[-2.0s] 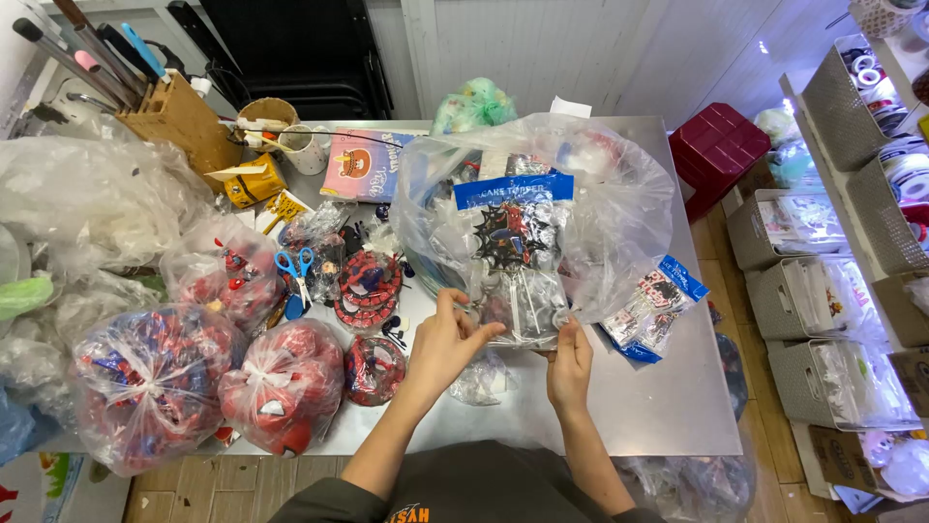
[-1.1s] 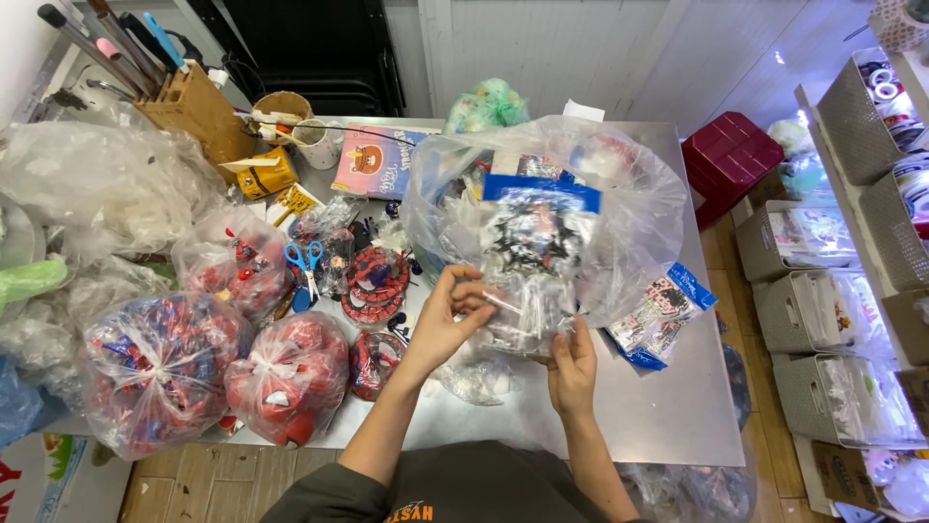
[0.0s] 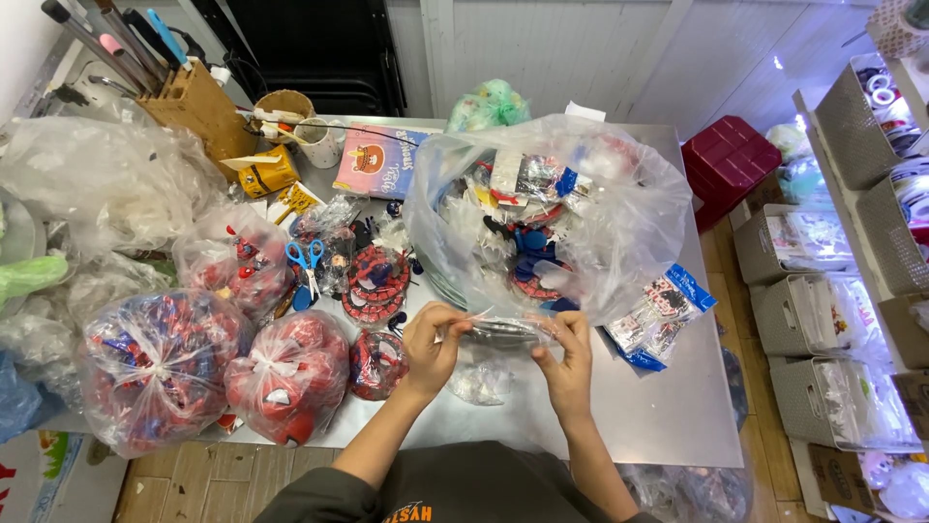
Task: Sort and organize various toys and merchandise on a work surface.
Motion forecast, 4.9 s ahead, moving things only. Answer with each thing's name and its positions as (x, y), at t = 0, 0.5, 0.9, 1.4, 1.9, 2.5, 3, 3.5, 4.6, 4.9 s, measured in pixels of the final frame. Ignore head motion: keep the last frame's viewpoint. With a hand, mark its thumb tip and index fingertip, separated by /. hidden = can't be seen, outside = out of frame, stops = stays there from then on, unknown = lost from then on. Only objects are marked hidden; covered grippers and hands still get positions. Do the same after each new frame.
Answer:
cake topper packet with blue header: (501, 325) (483, 382) (487, 394) (493, 397) (496, 401) (506, 402) (506, 403) (509, 348) (650, 306) (725, 287)
left hand: (469, 320)/(459, 317) (449, 335)/(458, 349) (459, 358)/(457, 381) (465, 370)/(456, 367) (464, 373)/(459, 368) (485, 401)/(486, 384) (484, 397)/(480, 389) (475, 363)/(479, 315) (583, 383)/(579, 383) (573, 354)/(578, 347)
right hand: (532, 353)/(536, 323) (528, 339)/(512, 345) (529, 359)/(517, 372) (533, 380)/(537, 372) (533, 378)/(538, 364) (548, 385)/(537, 386) (535, 412)/(542, 406) (546, 359)/(551, 350) (621, 362)/(637, 349) (707, 328)/(710, 323)

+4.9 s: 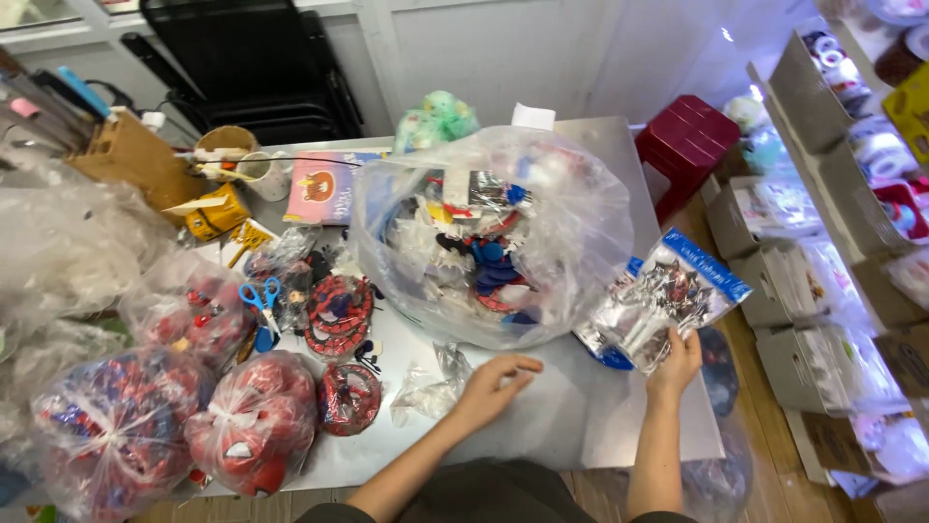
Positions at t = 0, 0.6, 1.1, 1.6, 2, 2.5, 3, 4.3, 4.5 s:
cake topper packet with blue header: (676, 295) (611, 289) stops
packet of red and dark toppers with blue header: (485, 190) (485, 190) (473, 182) (479, 289) (581, 365) (612, 399) stops
silvery clear packet of toppers: hidden hidden hidden (495, 180) (495, 180) (495, 180) (495, 180) (481, 201) (484, 253)
large clear plastic bag of decorations: (491, 235) (494, 226) (482, 222) (482, 230) (482, 230) (482, 230) (505, 213) (517, 224) (514, 217)
left hand: (533, 379)/(539, 370) (446, 310)/(434, 287) (442, 340)/(441, 323) (457, 320)/(449, 290) (515, 380)/(520, 342) (484, 330)/(490, 319) (432, 288)/(429, 271) (463, 242)/(465, 217) (454, 165)/(454, 114)
right hand: (674, 327)/(676, 321) (527, 256)/(524, 241) (503, 190)/(488, 169) (544, 295)/(534, 291) (614, 397)/(620, 381) (643, 362)/(675, 353) (552, 173)/(561, 110) (526, 207)/(516, 188) (527, 260)/(524, 250)

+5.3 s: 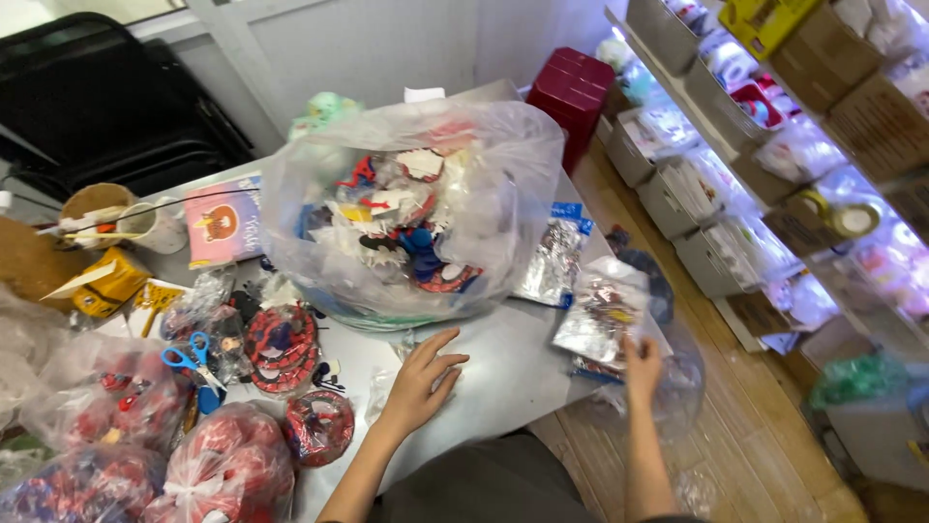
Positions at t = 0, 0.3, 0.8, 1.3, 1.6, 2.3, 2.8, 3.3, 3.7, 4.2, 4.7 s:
silvery clear packet of toppers: (602, 312) (597, 319) (576, 317) stops
round red Spider-Man face decoration: (450, 134) (450, 134) (450, 134) (450, 134) (450, 134) (450, 134) (429, 137) (433, 147) (440, 199) (357, 328) (393, 382)
left hand: (459, 375)/(464, 359) (461, 383)/(467, 369) (434, 360)/(438, 344) (315, 172)/(296, 146) (294, 157)/(290, 138) (357, 188)/(361, 179) (379, 195)/(377, 181) (468, 297)/(473, 263) (424, 280)/(435, 265) (332, 356)/(347, 339) (336, 409)/(345, 368)
right hand: (627, 338)/(633, 340) (627, 337)/(639, 339) (583, 290)/(602, 276) (470, 108)/(472, 91) (470, 83)/(464, 94) (463, 148)/(434, 122) (448, 140)/(437, 122) (429, 154)/(437, 133) (481, 223)/(479, 221) (423, 358)/(420, 327) (402, 355)/(372, 319)

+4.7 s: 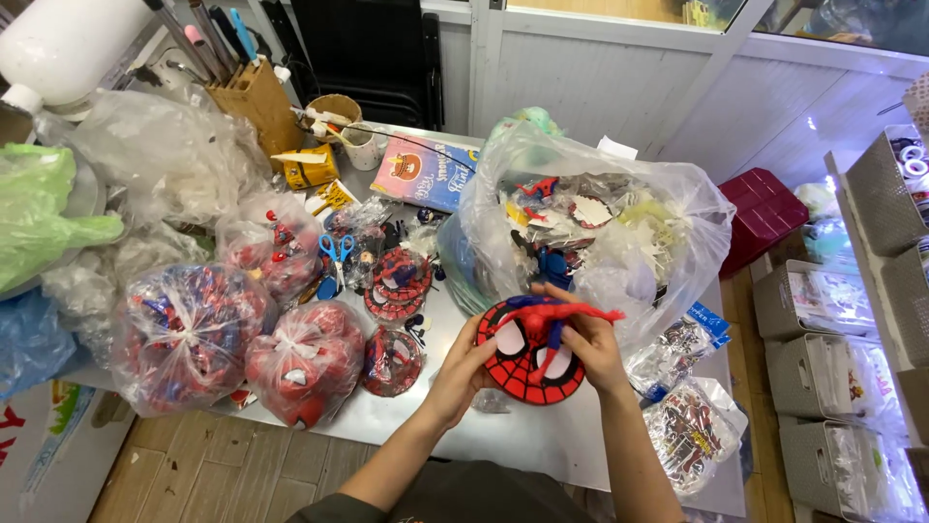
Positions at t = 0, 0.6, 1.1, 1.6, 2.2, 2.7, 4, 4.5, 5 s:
round red Spider-Man face decoration: (531, 349) (360, 279) (391, 283) (402, 279) stops
red and blue Spider-Man figure torso: (540, 189) (540, 189) (540, 189) (540, 189) (546, 191) (549, 212) (544, 304) (547, 307) (532, 317)
left hand: (485, 338)/(501, 314) (350, 302)/(332, 286) (375, 295)/(348, 291) (441, 296)/(410, 263) (461, 307)/(448, 280) (476, 288)/(474, 264) (532, 308)/(545, 278) (533, 311)/(547, 279) (525, 287)/(546, 293)
right hand: (561, 331)/(550, 289) (545, 338)/(539, 320) (518, 379)/(515, 360) (552, 214)/(552, 200) (549, 201)/(545, 194) (560, 227)/(556, 215) (568, 309)/(575, 294) (565, 311)/(579, 296) (550, 318)/(564, 306)

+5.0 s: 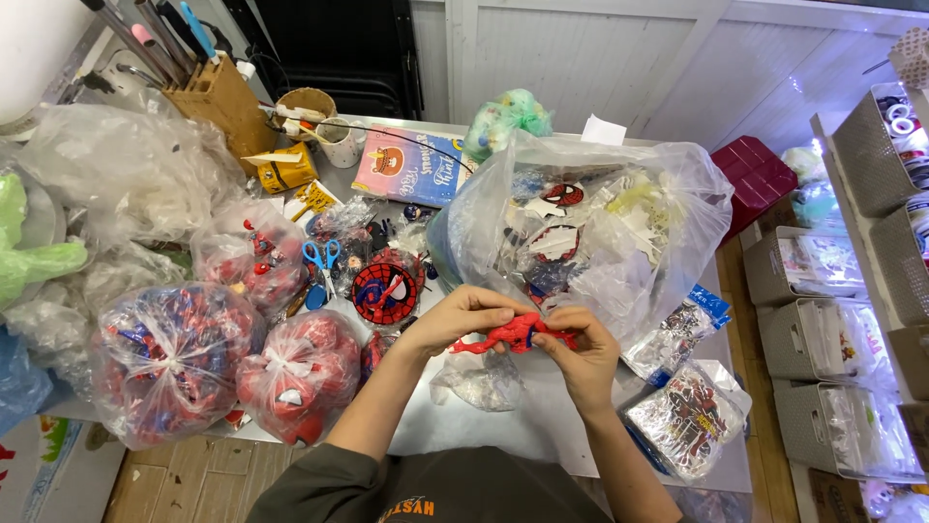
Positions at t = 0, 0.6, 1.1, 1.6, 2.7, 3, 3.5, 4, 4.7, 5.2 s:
red and blue Spider-Man figure torso: (518, 333) (507, 338) (507, 341) (511, 349) (521, 349) (526, 344) (532, 340) (540, 340) (538, 351) (531, 362)
left hand: (508, 313)/(531, 314) (501, 317)/(529, 317) (493, 314)/(526, 315) (478, 329)/(530, 324) (508, 342)/(537, 325) (514, 344)/(540, 320) (519, 345)/(542, 314) (528, 342)/(546, 313) (526, 352)/(534, 334) (520, 363)/(522, 352)
right hand: (537, 339)/(550, 326) (531, 341)/(539, 331) (545, 346)/(557, 327) (556, 353)/(566, 342) (557, 350)/(569, 344) (547, 346)/(560, 343) (544, 344)/(561, 342) (545, 355)/(572, 346) (522, 370)/(567, 312) (524, 358)/(538, 342)

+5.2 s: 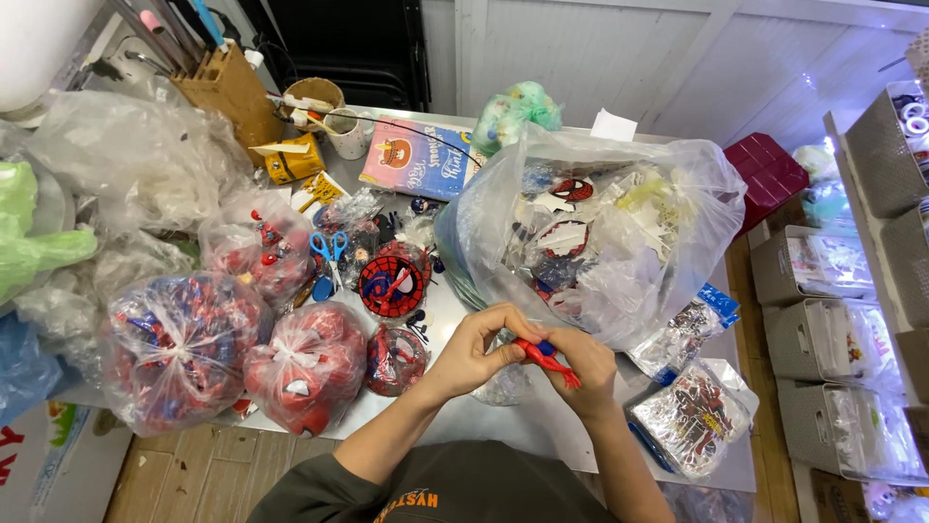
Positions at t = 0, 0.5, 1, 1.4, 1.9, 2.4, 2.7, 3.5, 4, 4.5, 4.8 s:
large clear plastic bag of decorations: (592, 232) (592, 232) (592, 232) (592, 232) (592, 232) (592, 232) (592, 232) (592, 232) (592, 232) (583, 249) (582, 251)
red and blue Spider-Man figure torso: (540, 353) (520, 317) (513, 366) (504, 379) (503, 397) (518, 415) (486, 342) (448, 346) (479, 327) stops
left hand: (529, 353)/(531, 342) (498, 306)/(509, 291) (492, 373)/(494, 361) (467, 401)/(470, 393) (470, 400)/(473, 376) (484, 404)/(476, 401) (451, 348)/(459, 336) (447, 345)/(444, 333) (473, 305)/(469, 297) (509, 315)/(518, 304) (563, 318)/(571, 310)
right hand: (533, 349)/(547, 333) (515, 331)/(517, 308) (511, 360)/(519, 340) (512, 401)/(537, 366) (501, 412)/(504, 370) (520, 420)/(527, 388) (488, 336)/(481, 321) (481, 352)/(480, 323) (558, 259)/(572, 233) (570, 337)/(596, 315) (609, 331)/(620, 301)

